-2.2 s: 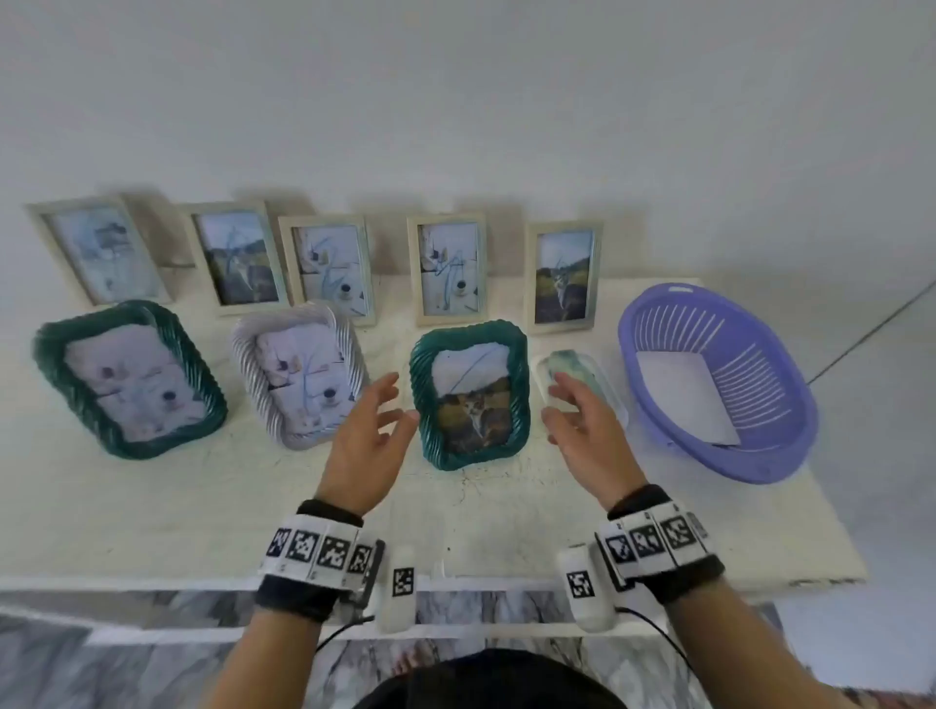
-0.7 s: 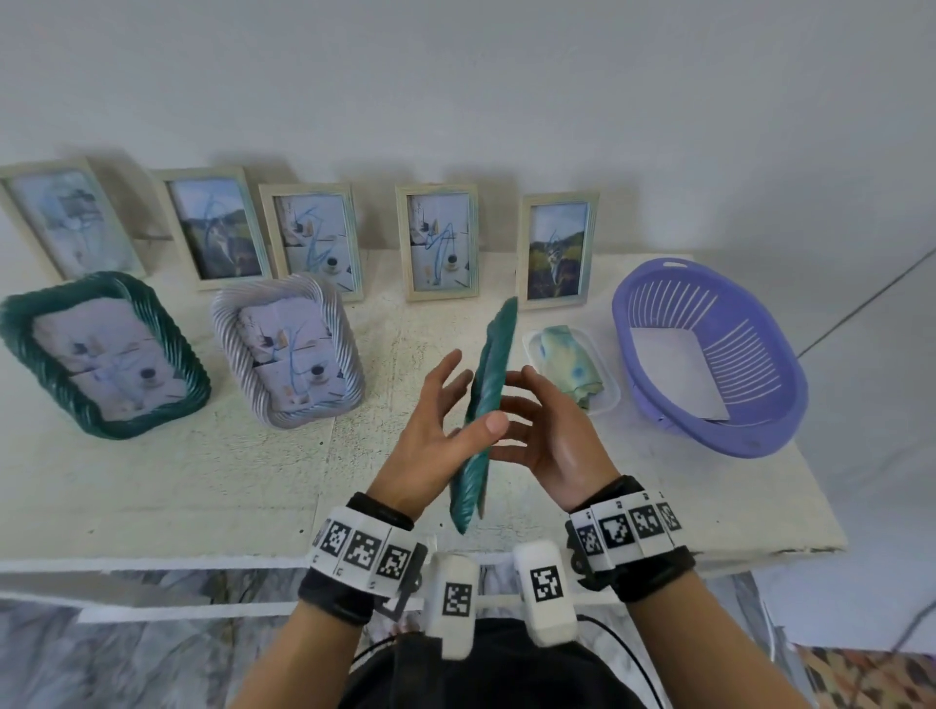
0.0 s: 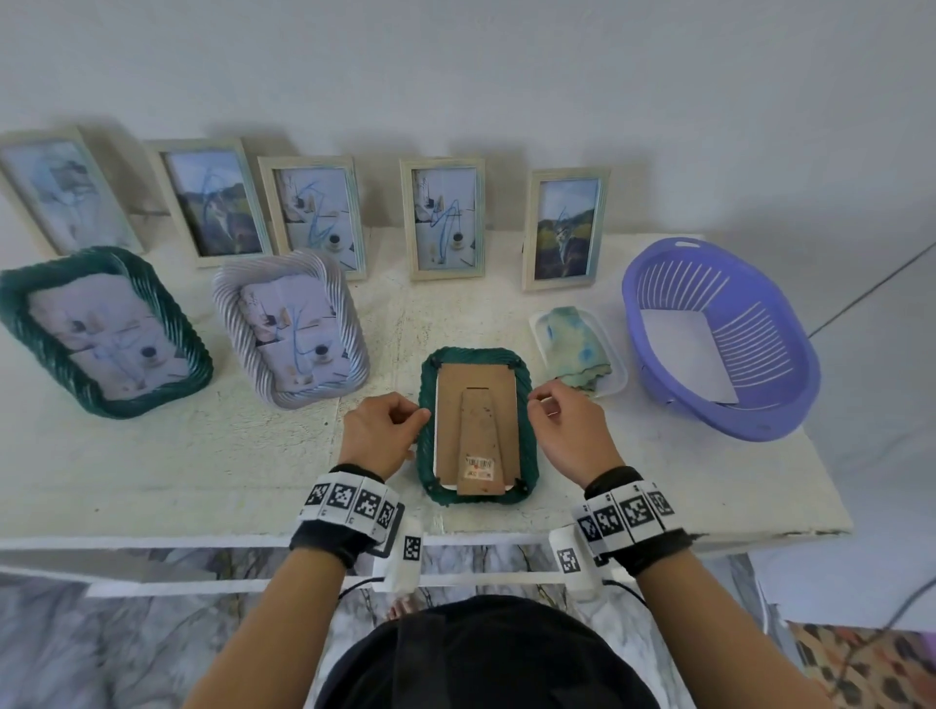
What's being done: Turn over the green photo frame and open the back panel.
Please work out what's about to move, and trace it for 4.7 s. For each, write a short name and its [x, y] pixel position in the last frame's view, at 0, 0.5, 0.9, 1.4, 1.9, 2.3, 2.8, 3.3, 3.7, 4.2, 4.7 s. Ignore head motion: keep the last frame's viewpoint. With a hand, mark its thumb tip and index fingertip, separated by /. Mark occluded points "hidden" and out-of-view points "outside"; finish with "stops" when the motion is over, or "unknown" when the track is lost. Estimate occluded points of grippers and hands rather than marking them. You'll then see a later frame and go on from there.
left hand: [424, 410]/[423, 418] [427, 424]/[416, 421] [425, 425]/[416, 422] [430, 415]/[417, 414] [444, 373]/[423, 383] [439, 383]/[426, 389] [467, 431]/[440, 403] [469, 448]/[432, 398] [469, 448]/[427, 393] [440, 480]/[432, 416] [429, 480]/[434, 428]
right hand: [532, 400]/[528, 400] [521, 410]/[503, 377] [523, 408]/[509, 379] [503, 431]/[503, 394] [487, 450]/[490, 422] [492, 457]/[496, 440] [526, 449]/[505, 435] [544, 484]/[516, 497] [530, 474]/[496, 456] [524, 479]/[495, 461] [450, 469]/[479, 440]

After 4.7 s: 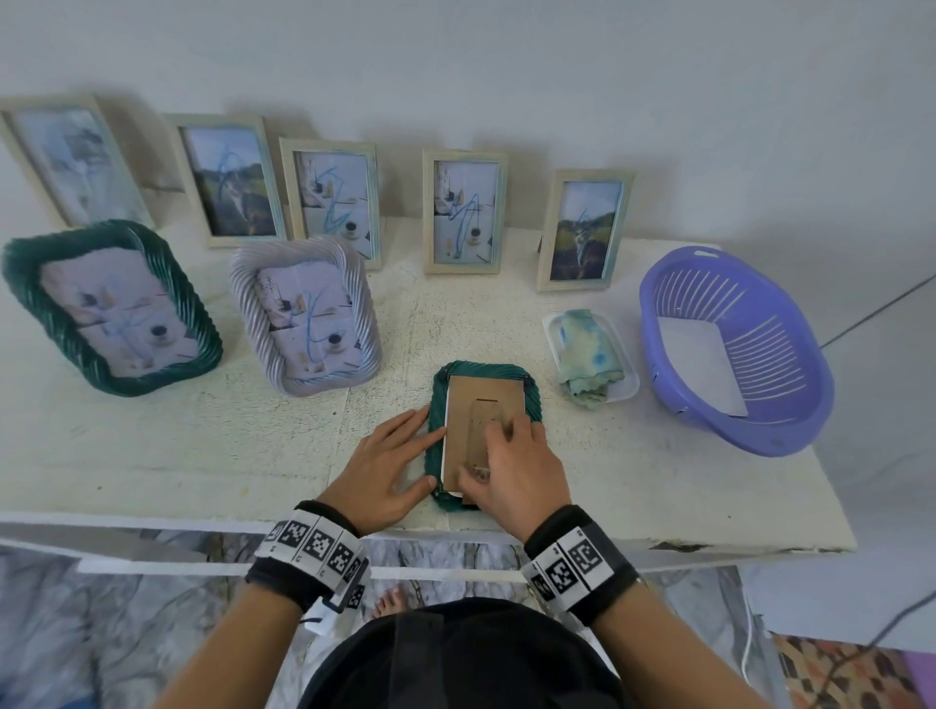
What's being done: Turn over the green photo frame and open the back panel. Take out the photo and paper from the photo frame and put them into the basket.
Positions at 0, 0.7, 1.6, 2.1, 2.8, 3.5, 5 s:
brown cardboard back panel: [483, 436] [561, 432] [599, 470] stops
landscape photo: hidden [485, 438] [484, 438] [487, 416] [601, 417] [685, 477] [689, 444]
left hand: [437, 476]/[444, 424] [436, 475]/[441, 424] [436, 476]/[441, 423] [440, 471]/[441, 421] [448, 469]/[443, 423] [650, 404]/[660, 366] [682, 390]/[670, 362]
right hand: [459, 466]/[488, 438] [581, 453]/[565, 421] [478, 500]/[490, 475] [499, 474]/[488, 450] [626, 478]/[609, 440] [716, 544]/[700, 508] [778, 354]/[770, 360]

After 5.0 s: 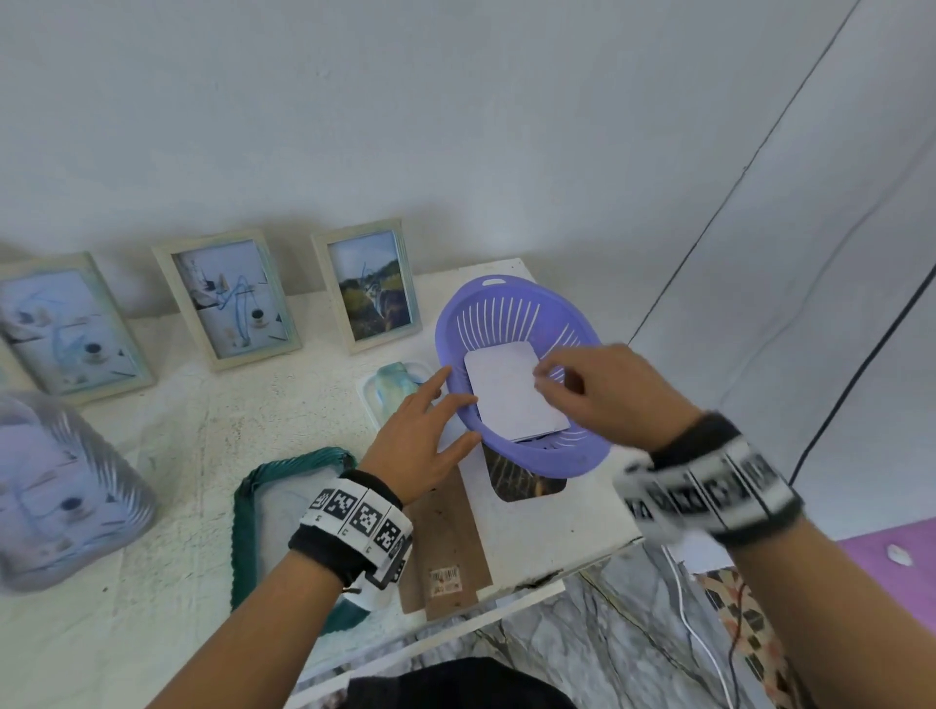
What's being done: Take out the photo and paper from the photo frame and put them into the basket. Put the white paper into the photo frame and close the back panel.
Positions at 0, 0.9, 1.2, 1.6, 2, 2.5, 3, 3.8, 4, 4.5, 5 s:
brown cardboard back panel: [440, 544] [440, 544] [440, 544] [440, 544] [440, 544] [440, 544] [440, 544] [440, 544] [440, 544] [420, 532] [412, 549]
white paper with printed picture: [513, 389] [513, 387] [516, 343] [403, 407] [299, 501] [289, 541] [296, 544] stops
left hand: [479, 434]/[475, 400] [476, 434]/[477, 397] [456, 413]/[459, 386] [369, 404]/[381, 394] [262, 511]/[263, 505] [254, 549]/[247, 544] [261, 553]/[245, 527] [264, 549]/[249, 514] [258, 549]/[247, 515] [246, 562]/[240, 530] [243, 569]/[237, 535]
right hand: [539, 380]/[539, 385] [500, 343]/[491, 321] [519, 294]/[509, 298] [434, 327]/[425, 326] [352, 491]/[359, 484] [332, 531]/[349, 528] [333, 531]/[353, 523] [335, 528]/[348, 506] [330, 527]/[342, 501] [396, 531]/[444, 499] [397, 547]/[435, 516]

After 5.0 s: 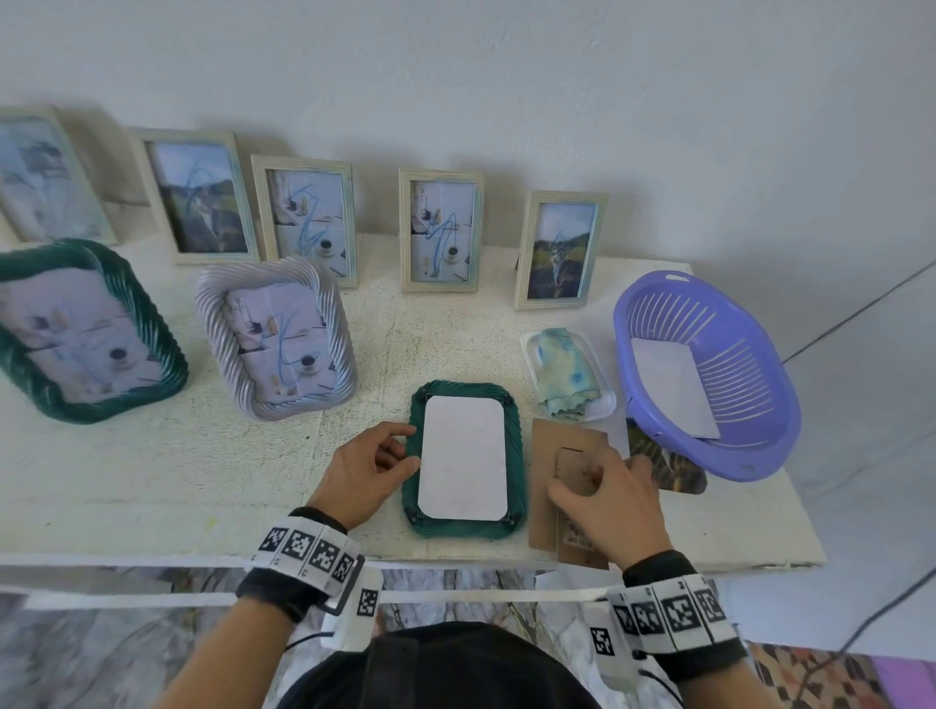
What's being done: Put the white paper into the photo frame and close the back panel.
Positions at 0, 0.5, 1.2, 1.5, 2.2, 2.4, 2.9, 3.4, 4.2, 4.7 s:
brown cardboard back panel: [570, 491] [461, 457] [459, 459] [460, 460] [465, 463] stops
left hand: [416, 459]/[415, 430] [413, 461]/[414, 432] [413, 461]/[416, 434] [414, 460]/[415, 432] [472, 504]/[469, 459] [471, 505]/[468, 458] [472, 505]/[469, 459] [472, 505]/[469, 459] [469, 507]/[469, 460] [414, 482]/[444, 448]
right hand: [551, 486]/[585, 473] [439, 447]/[481, 430] [439, 450]/[482, 420] [453, 440]/[487, 431] [503, 521]/[518, 515] [504, 522]/[520, 516] [507, 509]/[522, 507] [511, 516]/[515, 510] [509, 520]/[512, 524] [483, 524]/[480, 506]

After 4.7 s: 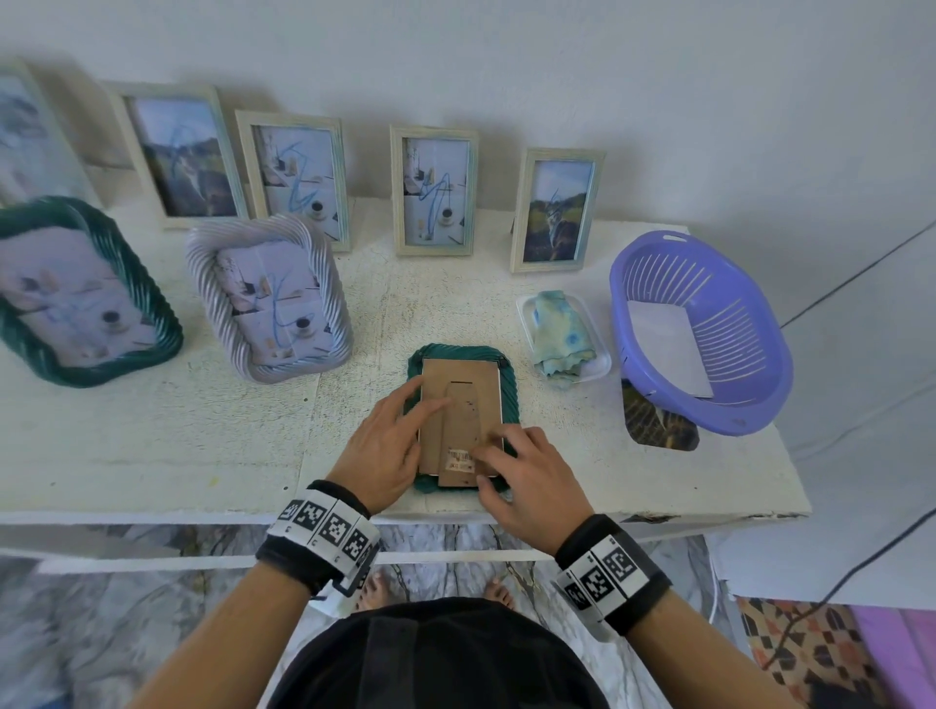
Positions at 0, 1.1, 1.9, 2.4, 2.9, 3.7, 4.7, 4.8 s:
left hand: [412, 441]/[441, 408] [411, 467]/[420, 451] [409, 467]/[423, 463] [466, 417]/[474, 400] [463, 416]/[478, 396] [425, 378]/[417, 356] [411, 387]/[413, 362] [409, 391]/[409, 357]
right hand: [480, 479]/[477, 463] [483, 475]/[477, 463] [483, 475]/[473, 461] [495, 390]/[497, 363] [512, 385]/[499, 362] [475, 407]/[484, 370] [478, 409]/[487, 375] [477, 410]/[486, 388]

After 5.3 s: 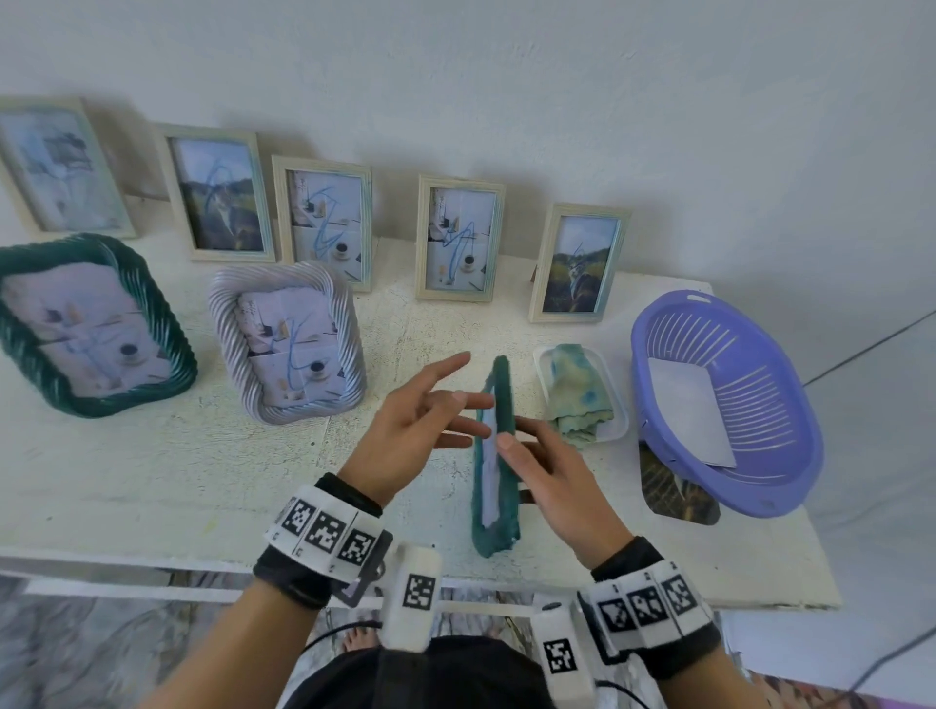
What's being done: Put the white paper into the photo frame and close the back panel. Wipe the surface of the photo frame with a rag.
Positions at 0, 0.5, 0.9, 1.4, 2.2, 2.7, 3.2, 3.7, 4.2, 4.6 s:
small green woven photo frame: [496, 456] [475, 469] stops
white paper with printed picture: [488, 462] [475, 466] [470, 468] stops
green and blue rag: [578, 392] [578, 392] [578, 392] [568, 376] [495, 450] [478, 446] [481, 440] [484, 435] [453, 447] [458, 456]
left hand: [458, 392]/[471, 357] [429, 455]/[431, 427] [425, 468]/[425, 424] [432, 470]/[435, 416] [431, 489]/[441, 407] [431, 489]/[444, 412] stops
right hand: [502, 432]/[494, 421] [522, 457]/[519, 450] [517, 460]/[526, 464] [560, 380]/[568, 353] [502, 451]/[487, 418] [481, 454]/[467, 427] [484, 441]/[472, 422] [487, 435]/[481, 417] [458, 464]/[439, 442] [466, 470]/[447, 454]

